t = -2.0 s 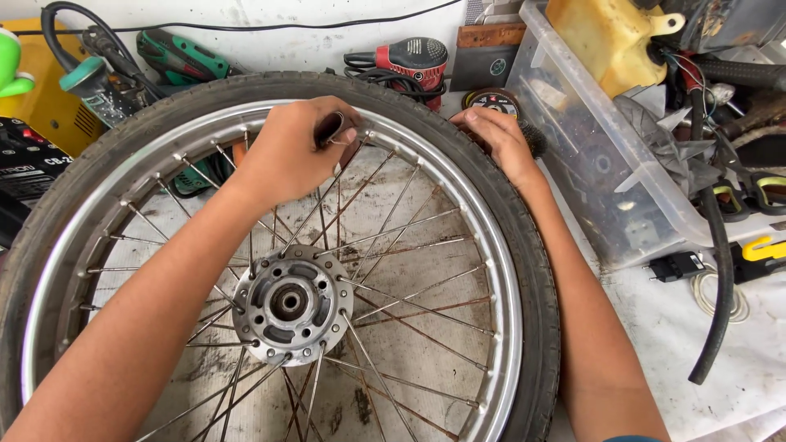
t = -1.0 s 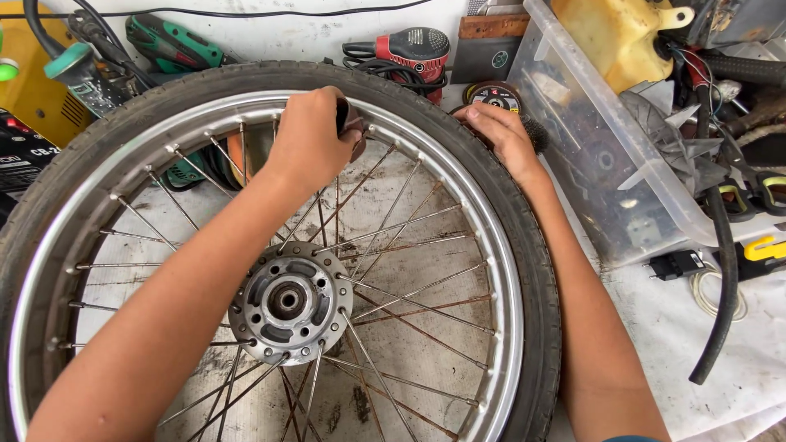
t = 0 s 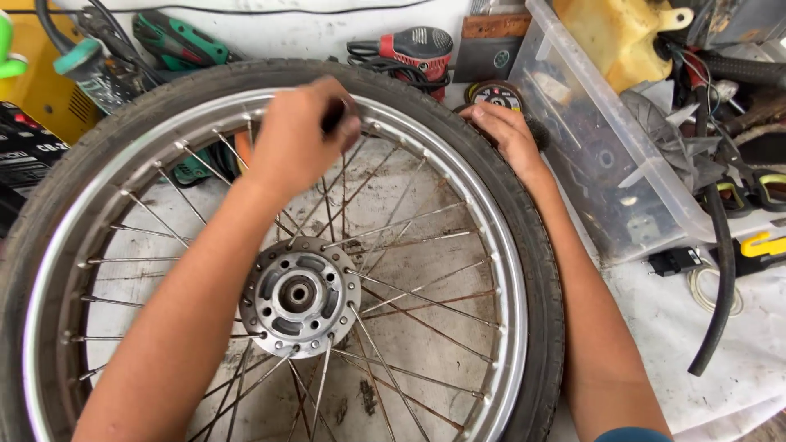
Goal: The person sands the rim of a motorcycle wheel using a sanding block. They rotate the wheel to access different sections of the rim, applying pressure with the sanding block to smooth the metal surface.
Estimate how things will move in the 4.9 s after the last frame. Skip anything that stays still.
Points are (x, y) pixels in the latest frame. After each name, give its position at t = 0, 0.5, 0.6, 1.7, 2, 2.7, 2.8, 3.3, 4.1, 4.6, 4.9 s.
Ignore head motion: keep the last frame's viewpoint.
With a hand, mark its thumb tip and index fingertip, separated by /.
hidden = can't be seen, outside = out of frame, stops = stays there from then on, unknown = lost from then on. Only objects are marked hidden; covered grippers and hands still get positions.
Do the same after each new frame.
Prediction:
folded maroon sandpaper piece: (335, 118) (340, 118) (335, 111) (349, 96) (350, 83) (313, 104) (303, 94) (350, 95) (356, 103) (344, 129) (344, 134)
left hand: (351, 122)/(348, 116) (355, 128)/(354, 106) (353, 122)/(345, 93) (339, 87)/(345, 85) (346, 93)/(352, 70) (313, 34)/(349, 61) (282, 21)/(327, 61) (354, 110)/(348, 82) (365, 117)/(355, 120) (317, 111)/(319, 92) (281, 80)/(282, 71)
right hand: (473, 108)/(458, 113) (371, 152)/(371, 92) (347, 159)/(353, 101) (360, 106)/(355, 85) (362, 91)/(360, 78) (313, 149)/(316, 115) (310, 137)/(314, 122) (358, 109)/(355, 91) (359, 113)/(345, 103) (349, 136)/(345, 134) (346, 132)/(340, 132)

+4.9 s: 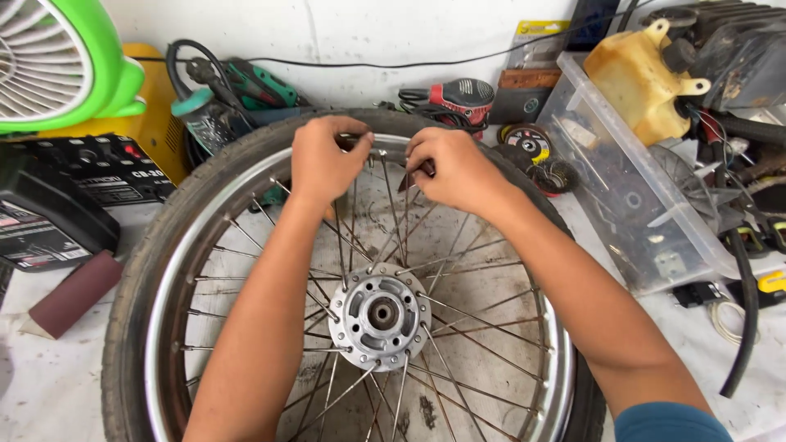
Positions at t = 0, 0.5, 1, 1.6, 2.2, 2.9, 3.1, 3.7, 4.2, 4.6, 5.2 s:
left hand: (365, 128)/(364, 120) (357, 140)/(350, 120) (279, 180)/(253, 129) (283, 176)/(257, 126) (280, 180)/(254, 129) stops
right hand: (415, 173)/(409, 172) (413, 176)/(408, 174) (415, 176)/(409, 172) (417, 170)/(406, 168) (418, 169)/(407, 175) (415, 177)/(412, 177) (416, 175)/(412, 175) (414, 163)/(417, 159) (404, 169)/(412, 166) (396, 169)/(409, 168) (395, 165)/(413, 168)

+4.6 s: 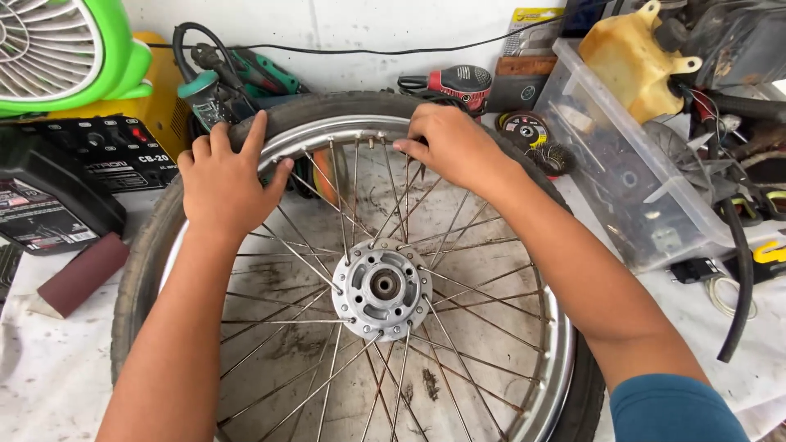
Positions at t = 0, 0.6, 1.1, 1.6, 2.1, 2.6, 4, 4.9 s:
folded maroon sandpaper piece: (415, 157) (411, 154) (413, 153) (413, 151) (412, 155) (412, 148) (383, 152) (390, 148)
left hand: (285, 164)/(259, 115) (284, 165)/(260, 115) (286, 166)/(261, 118) (283, 163)/(257, 114) (284, 165)/(258, 115) (285, 165)/(259, 114) (357, 164)/(347, 118) (365, 182)/(380, 175)
right hand: (397, 150)/(410, 150) (397, 147)/(415, 151) (401, 144)/(415, 149) (396, 142)/(410, 145) (400, 150)/(406, 155) (405, 138)/(408, 138) (410, 170)/(404, 115) (411, 124)/(400, 127)

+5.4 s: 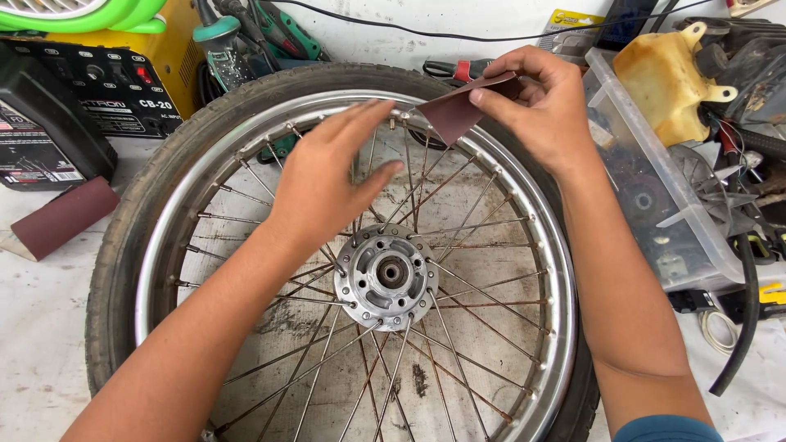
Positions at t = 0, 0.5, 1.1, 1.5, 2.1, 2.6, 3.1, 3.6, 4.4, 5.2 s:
folded maroon sandpaper piece: (461, 109) (438, 123) (411, 138) (410, 139) (405, 138) (410, 131) (401, 141) (397, 138) (416, 134) (420, 125)
left hand: (401, 166)/(391, 102) (379, 157)/(372, 117) (371, 158)/(372, 116) (369, 155)/(371, 119) (366, 151)/(367, 122) (363, 149)/(365, 122) (365, 152)/(370, 129) (366, 149)/(372, 127) (370, 150)/(368, 133) (412, 110)/(418, 104)
right hand: (471, 97)/(483, 81) (439, 124)/(450, 112) (412, 149)/(416, 123) (436, 138)/(423, 123) (426, 117)/(423, 128) (404, 135)/(426, 103) (408, 122)/(410, 118) (413, 133)/(413, 125) (444, 127)/(424, 94) (433, 116)/(435, 110)

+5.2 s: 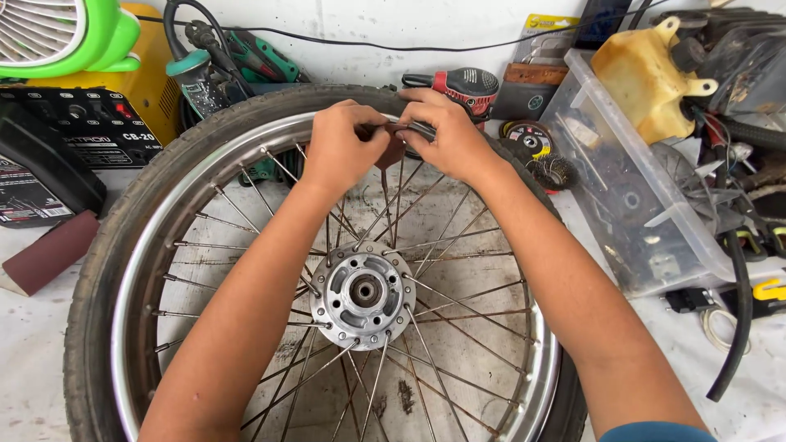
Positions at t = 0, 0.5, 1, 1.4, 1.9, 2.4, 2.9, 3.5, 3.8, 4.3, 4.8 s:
folded maroon sandpaper piece: (391, 142) (398, 143) (402, 133) (400, 141) (383, 144) (383, 157) (372, 157) (385, 154) stops
left hand: (381, 128)/(388, 122) (387, 132)/(384, 144) (388, 129)/(387, 137) (384, 140)/(384, 145) (380, 136)/(384, 142) (293, 60)/(305, 63) (277, 59)/(293, 70) (294, 67)/(307, 76) (308, 86)/(290, 71) (320, 94)/(290, 78) (321, 93)/(290, 78)
right hand: (404, 133)/(404, 127) (402, 132)/(404, 129) (404, 131)/(406, 126) (400, 149)/(400, 118) (393, 138)/(374, 88) (402, 144)/(386, 96) (406, 132)/(386, 94) (404, 131)/(392, 102) (401, 128)/(384, 98) (395, 149)/(386, 99) (399, 138)/(383, 99)

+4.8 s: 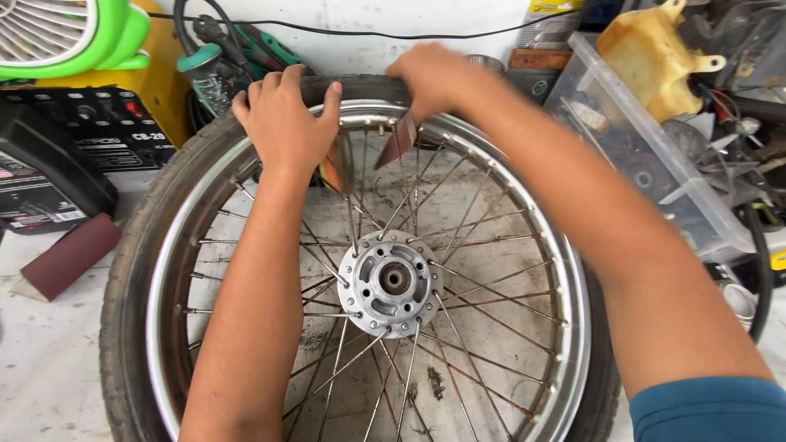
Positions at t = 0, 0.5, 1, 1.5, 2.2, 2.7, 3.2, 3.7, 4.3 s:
folded maroon sandpaper piece: (398, 140) (395, 134) (394, 140) (380, 143) (383, 142) (390, 147) (385, 145) (395, 144) (393, 142)
right hand: (409, 122)/(390, 84) (407, 120)/(388, 76) (404, 128)/(388, 76) (405, 129)/(387, 65) (409, 121)/(403, 87) (406, 125)/(401, 86) (410, 118)/(401, 81) (413, 126)/(400, 80) (403, 128)/(389, 72)

